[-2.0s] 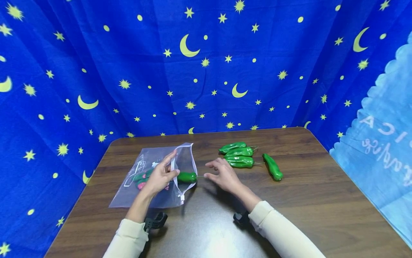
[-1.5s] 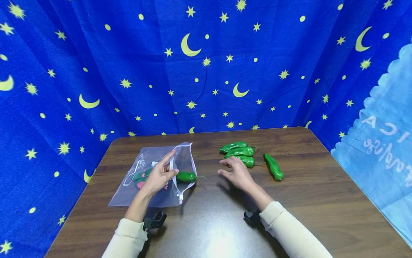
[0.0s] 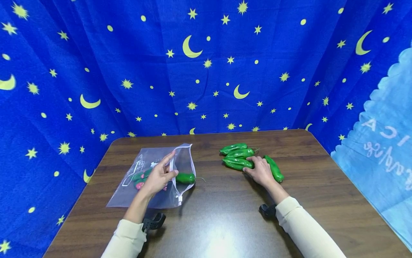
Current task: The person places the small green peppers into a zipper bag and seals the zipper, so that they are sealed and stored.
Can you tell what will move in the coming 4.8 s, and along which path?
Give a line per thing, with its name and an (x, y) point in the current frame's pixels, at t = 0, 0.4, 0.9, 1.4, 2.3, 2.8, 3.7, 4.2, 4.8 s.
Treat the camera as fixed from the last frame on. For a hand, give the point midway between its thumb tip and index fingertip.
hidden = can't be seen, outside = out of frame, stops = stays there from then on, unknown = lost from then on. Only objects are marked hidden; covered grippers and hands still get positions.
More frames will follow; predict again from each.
green pepper: (238, 164) (237, 165) (231, 168) (221, 178) (209, 178) (200, 173) (186, 175) (183, 178) (180, 178)
right hand: (244, 163) (243, 166) (236, 170) (228, 178) (216, 178) (206, 173) (193, 175) (191, 173) (211, 169)

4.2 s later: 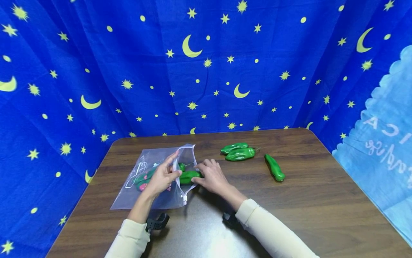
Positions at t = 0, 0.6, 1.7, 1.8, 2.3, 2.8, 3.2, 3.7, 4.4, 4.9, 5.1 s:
green pepper: (241, 154) (241, 154) (240, 154) (240, 154) (238, 156) (238, 159) (239, 161) (234, 165) (222, 173) (217, 174) (214, 174)
right hand: (192, 173) (211, 169) (241, 153) (241, 152) (242, 155) (242, 160) (243, 162) (238, 167) (227, 175) (222, 175) (219, 176)

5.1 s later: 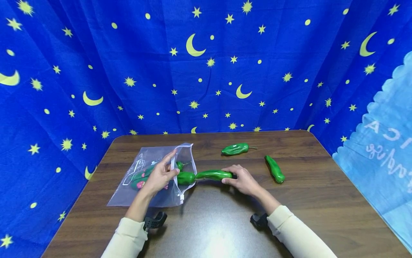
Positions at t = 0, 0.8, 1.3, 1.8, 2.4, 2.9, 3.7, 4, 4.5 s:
green pepper: (215, 174) (203, 177) (199, 173) (191, 169) (188, 170) (185, 172) stops
right hand: (220, 176) (205, 178) (197, 175) (191, 173) (186, 173) (199, 169) (236, 149) stops

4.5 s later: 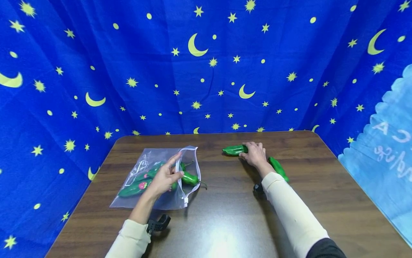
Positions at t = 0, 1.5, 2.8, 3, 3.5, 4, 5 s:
green pepper: (236, 150) (225, 170) (215, 184) (213, 183) (206, 177) (200, 175) (191, 173)
right hand: (240, 148) (231, 170) (222, 183) (219, 182) (214, 178) (205, 175) (195, 173)

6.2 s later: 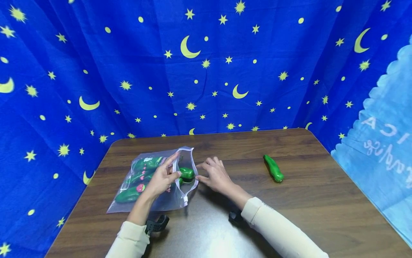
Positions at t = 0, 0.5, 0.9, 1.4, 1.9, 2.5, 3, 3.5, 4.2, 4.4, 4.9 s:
green pepper: (274, 168) (274, 168) (274, 168) (274, 168) (273, 167) (274, 168) (273, 168) (261, 168) (237, 174) (230, 175) (217, 177)
right hand: (195, 173) (211, 173) (227, 170) (250, 166) (268, 165) (275, 170) (276, 171) (266, 171) (242, 177) (235, 178) (222, 179)

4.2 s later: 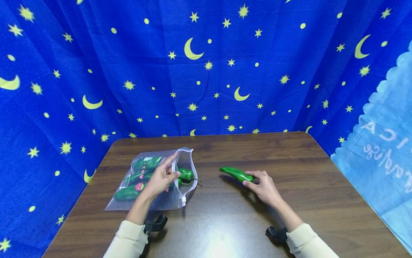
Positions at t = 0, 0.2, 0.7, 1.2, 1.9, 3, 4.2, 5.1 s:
green pepper: (238, 175) (231, 176) (218, 177) (212, 177) (205, 176) (192, 173) stops
right hand: (243, 178) (236, 179) (223, 180) (217, 179) (210, 179) (193, 175) (197, 175) (199, 179)

